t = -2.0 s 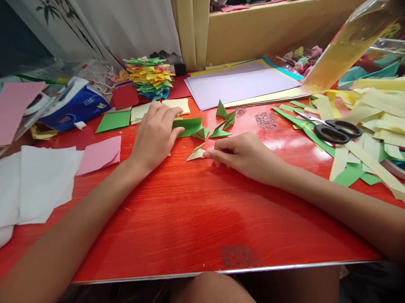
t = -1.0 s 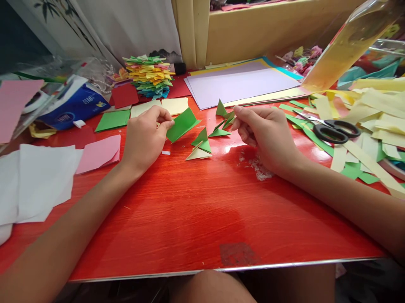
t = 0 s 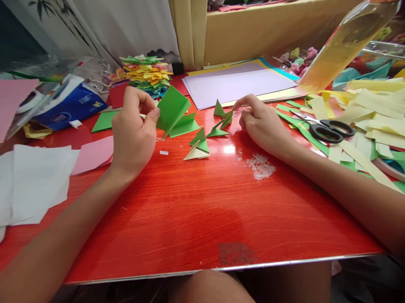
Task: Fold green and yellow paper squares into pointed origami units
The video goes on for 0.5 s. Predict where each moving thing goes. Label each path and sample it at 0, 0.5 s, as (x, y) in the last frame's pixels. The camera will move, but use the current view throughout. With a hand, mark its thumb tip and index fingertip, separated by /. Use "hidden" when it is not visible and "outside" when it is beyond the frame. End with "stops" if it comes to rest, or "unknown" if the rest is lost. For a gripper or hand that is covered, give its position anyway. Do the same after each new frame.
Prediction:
right hand: (248, 114)/(234, 108) (242, 118)/(223, 117)

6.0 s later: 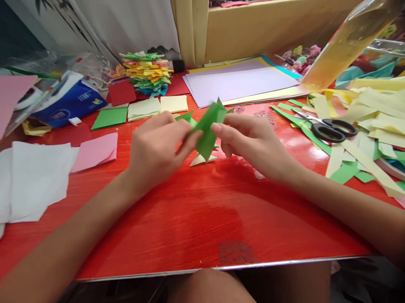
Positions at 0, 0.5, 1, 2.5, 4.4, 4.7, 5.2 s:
green paper square: (209, 129) (237, 107) (235, 110) (240, 105) (249, 101) (252, 99) (253, 99)
half-folded pale yellow paper: hidden (164, 119) (153, 136) stops
left hand: (197, 134)/(189, 142) (164, 121)/(165, 101) (153, 117)/(155, 109) (204, 154)/(209, 144) (213, 119)/(206, 133) (204, 122)/(220, 131) (205, 103)/(228, 96)
right hand: (218, 125)/(223, 146) (242, 109)/(257, 124) (240, 114)/(256, 128) (245, 111)/(263, 126) (253, 107)/(269, 120) (254, 107)/(272, 118) (255, 107)/(271, 116)

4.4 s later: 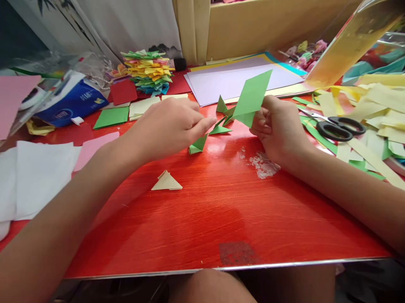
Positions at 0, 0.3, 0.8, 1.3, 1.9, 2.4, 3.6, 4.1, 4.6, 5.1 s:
green paper square: (252, 98) (255, 97) (256, 96) (242, 123) (206, 150) (210, 158) (213, 166) (214, 174) (224, 151) (212, 158)
left hand: (215, 117)/(208, 131) (205, 121)/(222, 130) (206, 101)/(230, 94) (261, 83)/(233, 107) (187, 134)/(193, 131) (186, 169)/(212, 163) (198, 161)/(204, 161) (199, 154)/(198, 149) (201, 160)/(201, 139) (195, 147)/(194, 150)
right hand: (257, 105)/(273, 118) (257, 105)/(276, 116) (259, 104)/(275, 114) (251, 99)/(260, 122) (216, 126)/(206, 141) (211, 137)/(215, 151) (207, 146)/(208, 159) (202, 161)/(206, 173) (219, 134)/(214, 142) (219, 137)/(203, 125)

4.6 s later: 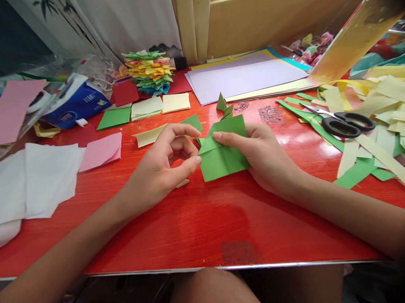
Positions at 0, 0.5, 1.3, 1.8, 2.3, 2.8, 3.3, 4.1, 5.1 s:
green paper square: (224, 150) (213, 157) (205, 164) (207, 165) (207, 167) (207, 167) (209, 169) (209, 172) (196, 143)
left hand: (201, 159)/(201, 138) (195, 146)/(195, 149) (193, 144)/(196, 149) (196, 146)/(197, 153) (197, 147)/(197, 151) (197, 148)/(197, 152) (199, 150)/(199, 154) (200, 150)/(198, 157) (176, 127)/(176, 134)
right hand: (219, 134)/(214, 141) (219, 136)/(203, 125) (213, 149)/(192, 142) (209, 147)/(194, 134) (207, 150)/(194, 138) (209, 144)/(195, 138) (207, 148)/(193, 140) (206, 149)/(198, 149) (227, 117)/(217, 125)

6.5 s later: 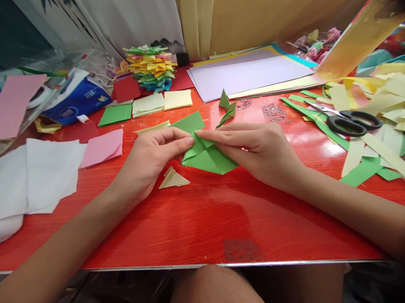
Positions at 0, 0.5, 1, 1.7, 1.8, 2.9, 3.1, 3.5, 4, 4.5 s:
green paper square: (209, 155) (210, 156) (208, 157) (209, 159) (209, 159) (209, 156) (199, 113) (208, 143) (208, 148) (208, 149)
left hand: (196, 140)/(197, 145) (198, 142)/(197, 146) (196, 141)/(198, 143) (197, 144)/(198, 146) (198, 144)/(198, 147) (192, 137)/(188, 148) (183, 130)/(180, 132) (198, 144)/(194, 141) (194, 144)/(192, 131) (195, 142)/(195, 129)
right hand: (213, 146)/(196, 137) (214, 139)/(199, 125) (213, 141)/(195, 132) (211, 144)/(194, 137) (211, 144)/(194, 137) (216, 135)/(215, 148) (232, 108)/(216, 128) (209, 149)/(208, 158) (216, 134)/(206, 124) (218, 135)/(207, 127)

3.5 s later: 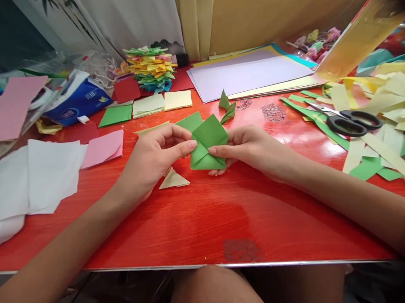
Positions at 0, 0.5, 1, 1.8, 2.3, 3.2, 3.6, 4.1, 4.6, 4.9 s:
green paper square: (208, 144) (208, 148) (208, 149) (217, 152) (219, 160) (206, 146) (205, 144) (206, 143) (197, 148) (202, 152)
left hand: (198, 145)/(194, 141) (195, 144)/(192, 131) (195, 142)/(195, 130) (195, 152)/(209, 142) (203, 157)/(212, 157) (196, 147)/(197, 145) (198, 148)/(195, 132) (188, 145)/(199, 143) (193, 145)/(194, 125) (199, 147)/(209, 131)
right hand: (209, 150)/(208, 158) (216, 135)/(206, 125) (218, 135)/(207, 128) (221, 129)/(211, 133) (213, 137)/(209, 149) (214, 132)/(210, 149) (213, 141)/(204, 132) (222, 136)/(212, 139) (208, 153)/(205, 156) (206, 156)/(205, 164)

